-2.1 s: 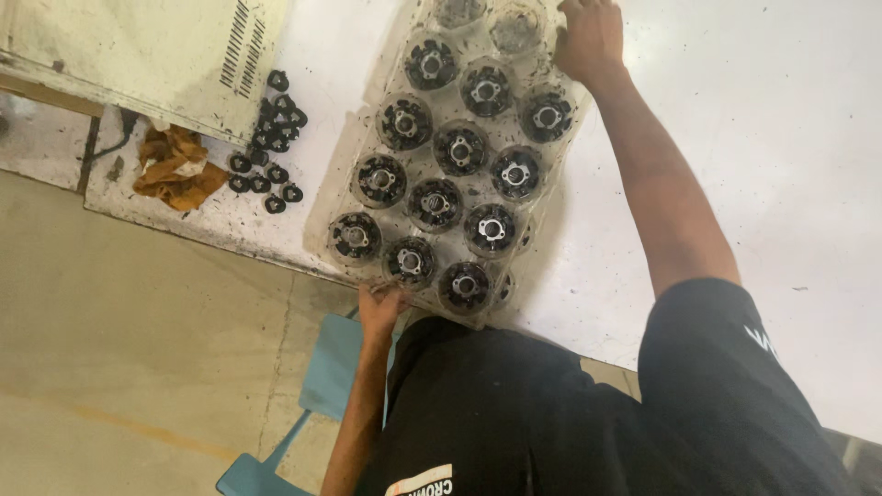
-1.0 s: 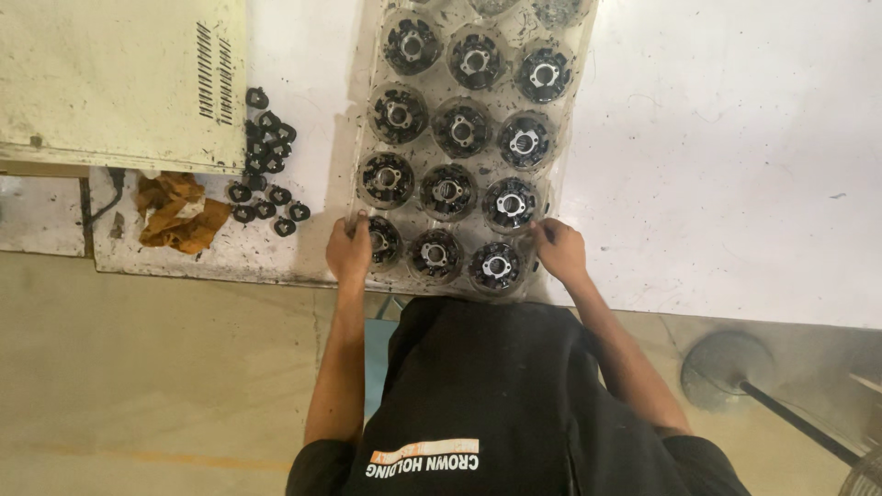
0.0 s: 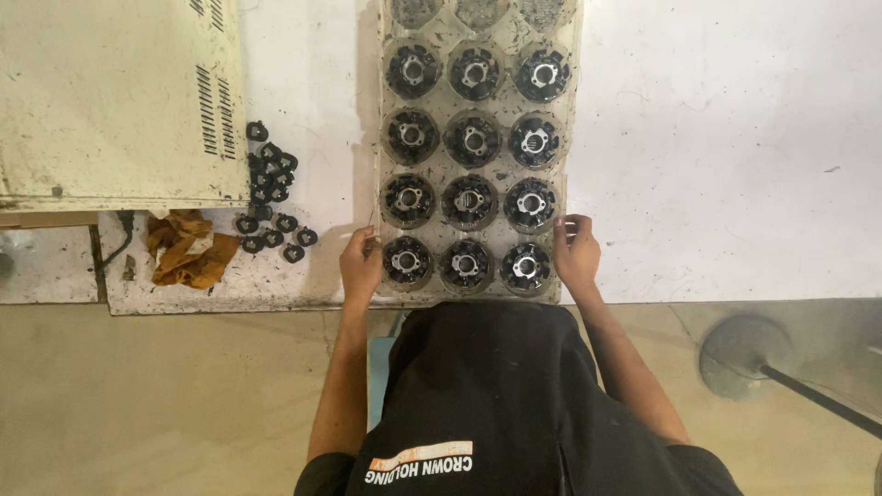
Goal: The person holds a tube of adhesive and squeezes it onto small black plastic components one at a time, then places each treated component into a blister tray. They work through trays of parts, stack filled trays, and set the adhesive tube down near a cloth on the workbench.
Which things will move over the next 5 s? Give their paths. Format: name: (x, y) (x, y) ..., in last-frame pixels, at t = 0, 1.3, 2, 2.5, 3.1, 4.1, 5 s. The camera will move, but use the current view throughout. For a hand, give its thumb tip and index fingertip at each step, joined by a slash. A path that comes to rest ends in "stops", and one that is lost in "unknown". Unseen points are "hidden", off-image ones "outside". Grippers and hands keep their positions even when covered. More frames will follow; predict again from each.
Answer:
clear blister tray stack with round black parts: (473, 139) (621, 130) (791, 207) (773, 206) (764, 211) (761, 210) (723, 207)
left hand: (377, 238)/(373, 227) (476, 142)/(456, 145) (639, 147)/(617, 124) (542, 215)/(520, 188) (535, 204)/(533, 204) (565, 218)/(561, 196) (459, 240)/(456, 227)
right hand: (558, 220)/(565, 223) (594, 237)/(591, 242) (644, 297)/(634, 297) (630, 296)/(622, 296) (606, 287)/(599, 288) (623, 278)/(607, 288) (650, 277)/(646, 287)

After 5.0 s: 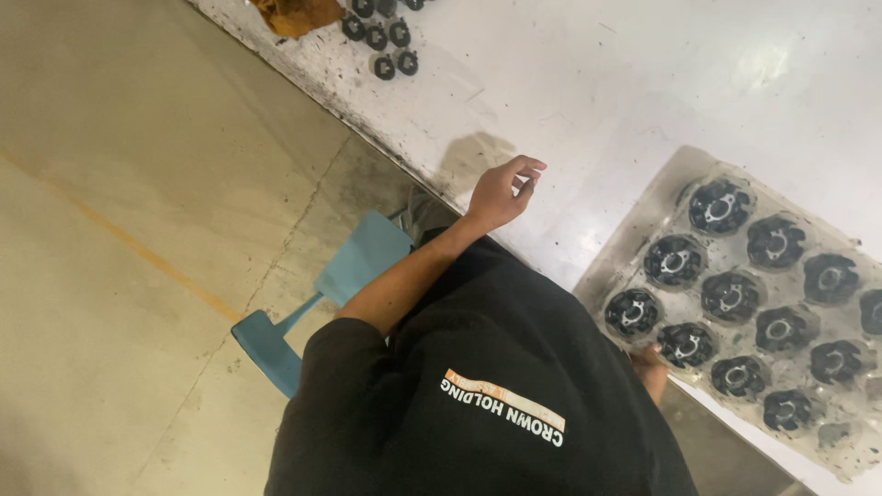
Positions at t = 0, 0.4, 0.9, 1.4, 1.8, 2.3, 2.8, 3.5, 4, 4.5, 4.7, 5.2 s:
clear blister tray stack with round black parts: (776, 328) (756, 328) (777, 328) (682, 358) stops
white adhesive tube: hidden outside outside outside outside outside (335, 40) outside outside outside stops
stained orange cloth: (296, 14) (296, 14) (296, 14) (296, 14) (296, 14) (296, 14) outside outside outside outside stops
left hand: (532, 181)/(541, 167) (433, 111)/(441, 92) (346, 80)/(338, 58) (276, 33)/outside (290, 36)/outside (276, 31)/(276, 15) (290, 60)/(297, 21) outside outside outside outside (229, 4)/outside
right hand: (645, 339)/(632, 344) (626, 355)/(648, 352) (660, 343)/(665, 353) (485, 123)/(498, 114) (328, 59)/(338, 49) (292, 46)/(305, 37) (337, 71)/(356, 75) (269, 29)/(299, 24) outside outside (302, 64)/(321, 24) (354, 90)/(355, 78)

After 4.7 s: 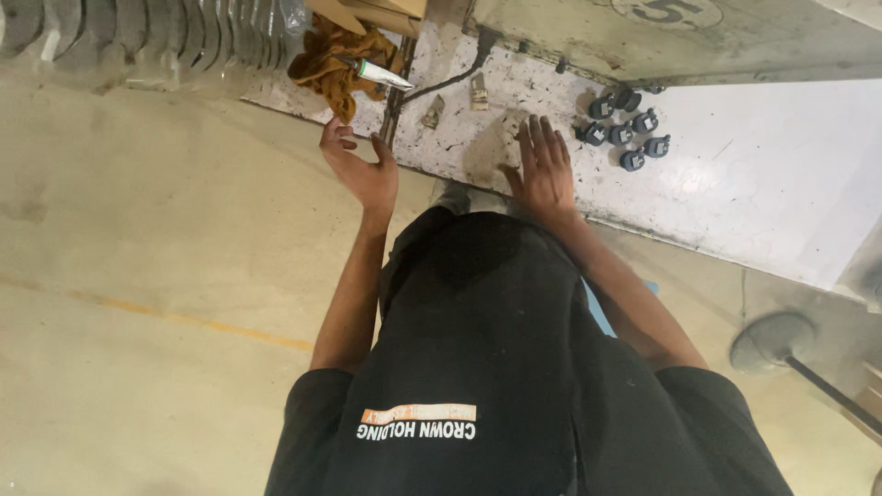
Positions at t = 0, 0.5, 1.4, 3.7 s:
left hand: (376, 137)/(336, 114) (419, 139)/(394, 112) (433, 133)/(416, 102) (421, 215)/(387, 210)
right hand: (498, 165)/(519, 124) (549, 167)/(551, 157) (639, 174)/(672, 160) outside

